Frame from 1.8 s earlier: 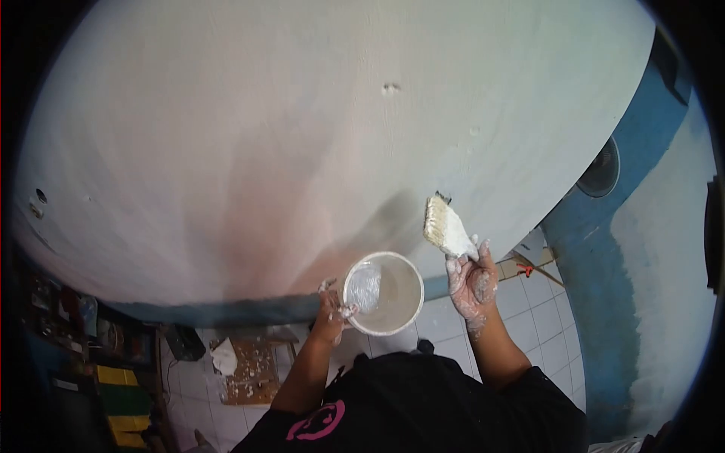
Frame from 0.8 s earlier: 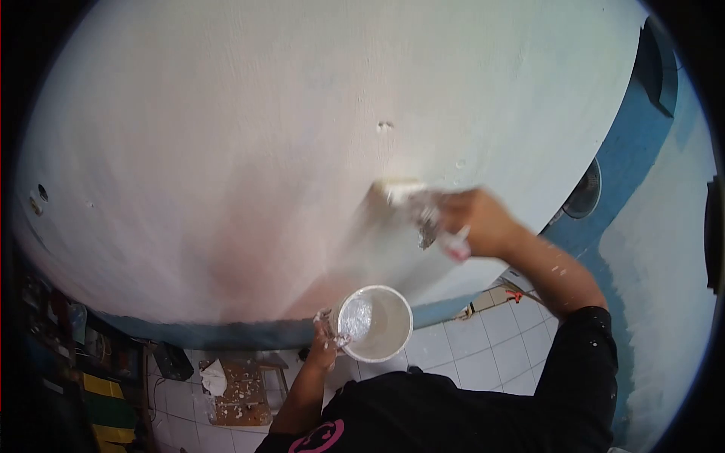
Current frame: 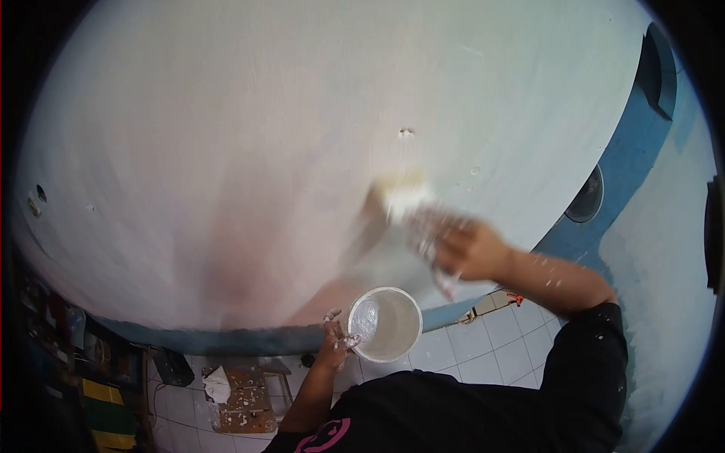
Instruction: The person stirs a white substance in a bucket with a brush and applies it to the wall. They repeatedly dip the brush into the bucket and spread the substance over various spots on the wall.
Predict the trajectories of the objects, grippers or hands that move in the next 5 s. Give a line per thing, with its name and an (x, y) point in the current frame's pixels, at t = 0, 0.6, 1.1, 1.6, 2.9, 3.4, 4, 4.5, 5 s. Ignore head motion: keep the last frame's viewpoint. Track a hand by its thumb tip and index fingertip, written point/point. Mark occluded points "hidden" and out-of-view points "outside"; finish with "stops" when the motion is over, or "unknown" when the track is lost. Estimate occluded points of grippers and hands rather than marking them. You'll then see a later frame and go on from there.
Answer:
white plastic paint bucket: (384, 324) (377, 327) (381, 326) (386, 324) (377, 325) (372, 330) (370, 329) (358, 326) (366, 317)
wide paintbrush with red-tipped handle: (415, 217) (438, 218) (479, 150) (452, 159) (478, 134) (502, 193) (517, 162) (508, 178) (463, 193)
left hand: (358, 337)/(338, 311) (350, 339)/(335, 313) (352, 336)/(337, 309) (356, 339)/(339, 311) (351, 338)/(332, 314) (346, 336)/(333, 315) (341, 332)/(335, 317) (338, 345)/(323, 325) (350, 339)/(327, 316)
right hand: (435, 251)/(416, 239) (451, 250)/(437, 240) (497, 187)/(487, 175) (462, 204)/(458, 188) (492, 163)/(477, 138) (510, 201)/(500, 191) (519, 185)/(517, 169) (508, 195)/(506, 185) (468, 213)/(458, 202)

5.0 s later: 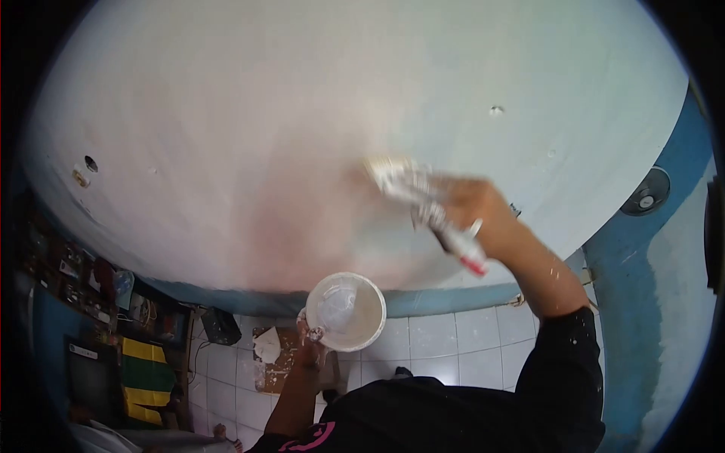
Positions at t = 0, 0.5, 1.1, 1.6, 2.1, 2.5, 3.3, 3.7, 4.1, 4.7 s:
white plastic paint bucket: (346, 311) (340, 314) (334, 322) (349, 313) (364, 305) (357, 305) (334, 307) (320, 308) (336, 306) (347, 305)
wide paintbrush with red-tipped handle: (421, 204) (435, 161) (460, 161) (504, 155) (515, 157) (430, 238) (461, 187) (480, 179) (470, 184) (502, 166)
left hand: (321, 331)/(312, 304) (311, 321)/(310, 308) (309, 330)/(307, 311) (323, 322)/(320, 305) (337, 318)/(332, 299) (330, 316)/(326, 296) (303, 309)/(307, 293) (289, 313)/(295, 295) (305, 310)/(307, 290) (316, 309)/(327, 295)
right hand: (428, 228)/(409, 216) (443, 183)/(435, 175) (464, 181)/(458, 176) (504, 170)/(502, 165) (507, 174)/(507, 165) (440, 253)/(433, 247) (455, 216)/(451, 205) (481, 195)/(472, 193) (469, 206)/(464, 205) (490, 189)/(494, 178)

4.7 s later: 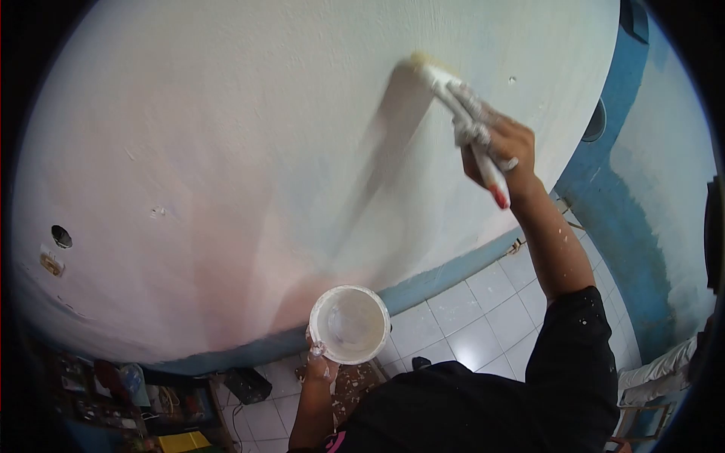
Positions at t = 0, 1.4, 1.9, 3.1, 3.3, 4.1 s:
white plastic paint bucket: (350, 325) (306, 363) (328, 346) (391, 310) (403, 309) (443, 288)
wide paintbrush with red-tipped handle: (462, 113) (387, 241) (395, 231) (532, 147) (544, 114) (558, 127)
left hand: (319, 342)/(326, 322) (265, 379)/(286, 354) (290, 361)/(306, 336) (358, 323)/(366, 306) (367, 323)/(376, 303) (413, 306)/(412, 287)
right hand: (458, 144)/(459, 130) (400, 262)/(396, 259) (410, 253)/(404, 248) (538, 159)/(537, 161) (544, 127)/(545, 134) (557, 140)/(555, 130)

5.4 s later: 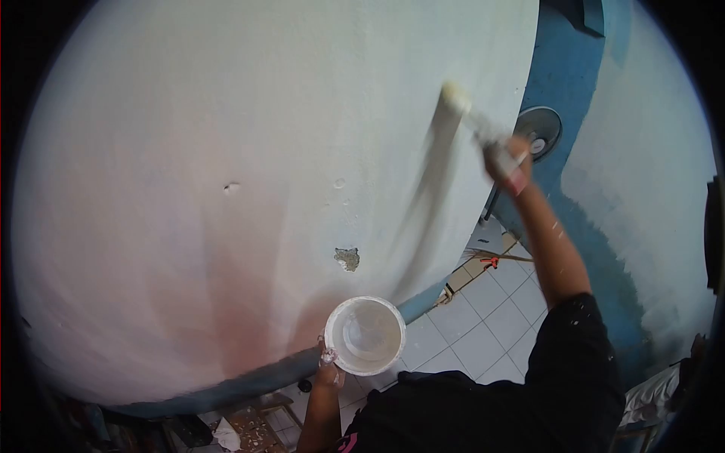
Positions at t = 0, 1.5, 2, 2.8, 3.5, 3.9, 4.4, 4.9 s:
white plastic paint bucket: (365, 335) (445, 273) (429, 280) (394, 309) (363, 329) (384, 318) (430, 284) (445, 268)
wide paintbrush with red-tipped handle: (481, 130) (520, 196) (436, 292) (396, 326) (366, 350) (385, 342) (469, 260) (480, 230)
left hand: (329, 349)/(334, 333) (427, 284)/(394, 267) (417, 292)/(378, 272) (380, 322)/(347, 296) (346, 346)/(315, 315) (361, 332)/(334, 306) (405, 288)/(380, 270) (425, 267)/(400, 256)
right hand: (481, 148)/(479, 138) (527, 209)/(521, 203) (459, 293)/(448, 289) (415, 332)/(403, 324) (381, 353)/(375, 348) (403, 345)/(394, 340) (485, 257)/(480, 255) (501, 217)/(495, 219)

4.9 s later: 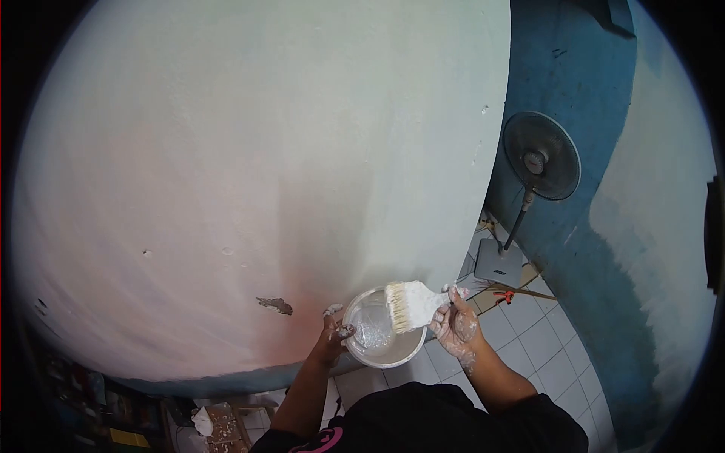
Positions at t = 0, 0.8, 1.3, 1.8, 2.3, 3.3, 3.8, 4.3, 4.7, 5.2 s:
white plastic paint bucket: (383, 330) (381, 330) (359, 346) (353, 351) (336, 361) (336, 357) (345, 352) (349, 359) (324, 365) (274, 389)
wide paintbrush with red-tipped handle: (420, 304) (481, 197) (451, 105) (489, 74) (426, 60) (430, 125) (389, 223) (377, 243) (346, 310) (277, 316)
left hand: (351, 328)/(342, 306) (349, 338)/(332, 314) (326, 354)/(319, 328) (317, 355)/(312, 329) (301, 362)/(298, 340) (300, 364)/(302, 341) (311, 363)/(308, 343) (315, 367)/(311, 352) (290, 375)/(294, 359) (244, 395)/(252, 373)
right hand: (453, 292)/(445, 292) (495, 223)/(512, 209) (454, 156)/(441, 130) (484, 124)/(478, 106) (441, 87)/(428, 94) (407, 190)/(392, 158) (396, 250)/(373, 225) (395, 262)/(376, 248) (369, 314)/(347, 314) (290, 335)/(276, 332)

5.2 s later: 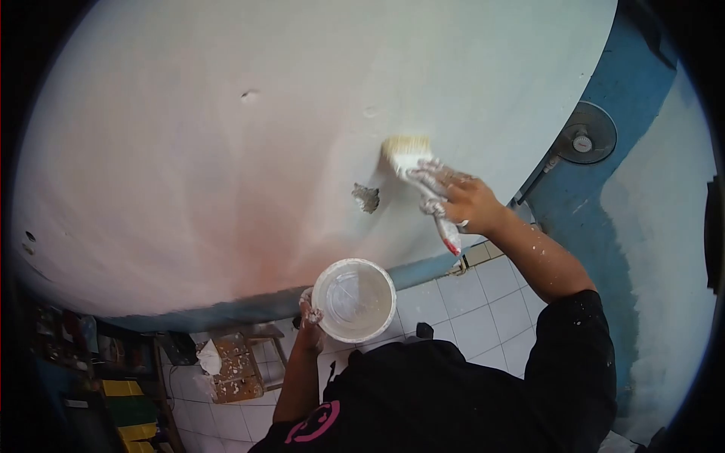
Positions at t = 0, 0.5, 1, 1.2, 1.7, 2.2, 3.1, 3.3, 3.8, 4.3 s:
white plastic paint bucket: (353, 300) (327, 314) (335, 310) (346, 300) (404, 268) (423, 257) (353, 284) (338, 294) (307, 312) (294, 322)
wide paintbrush with red-tipped handle: (423, 181) (385, 213) (397, 207) (497, 109) (547, 128) (535, 144) (437, 210) (445, 149) (384, 149) (383, 105)
left hand: (318, 310)/(318, 285) (277, 314)/(290, 303) (298, 313)/(299, 297) (309, 305)/(309, 286) (369, 270)/(363, 255) (398, 261)/(386, 248) (315, 284)/(316, 272) (295, 293)/(303, 277) (268, 312)/(273, 294) (258, 323)/(263, 305)
right hand: (431, 205)/(421, 198) (404, 230)/(387, 219) (411, 229)/(399, 221) (505, 125)/(508, 129) (546, 131)/(539, 122) (539, 157)/(541, 159) (449, 224)/(442, 222) (454, 167)/(437, 147) (396, 170)/(386, 170) (387, 131)/(368, 115)

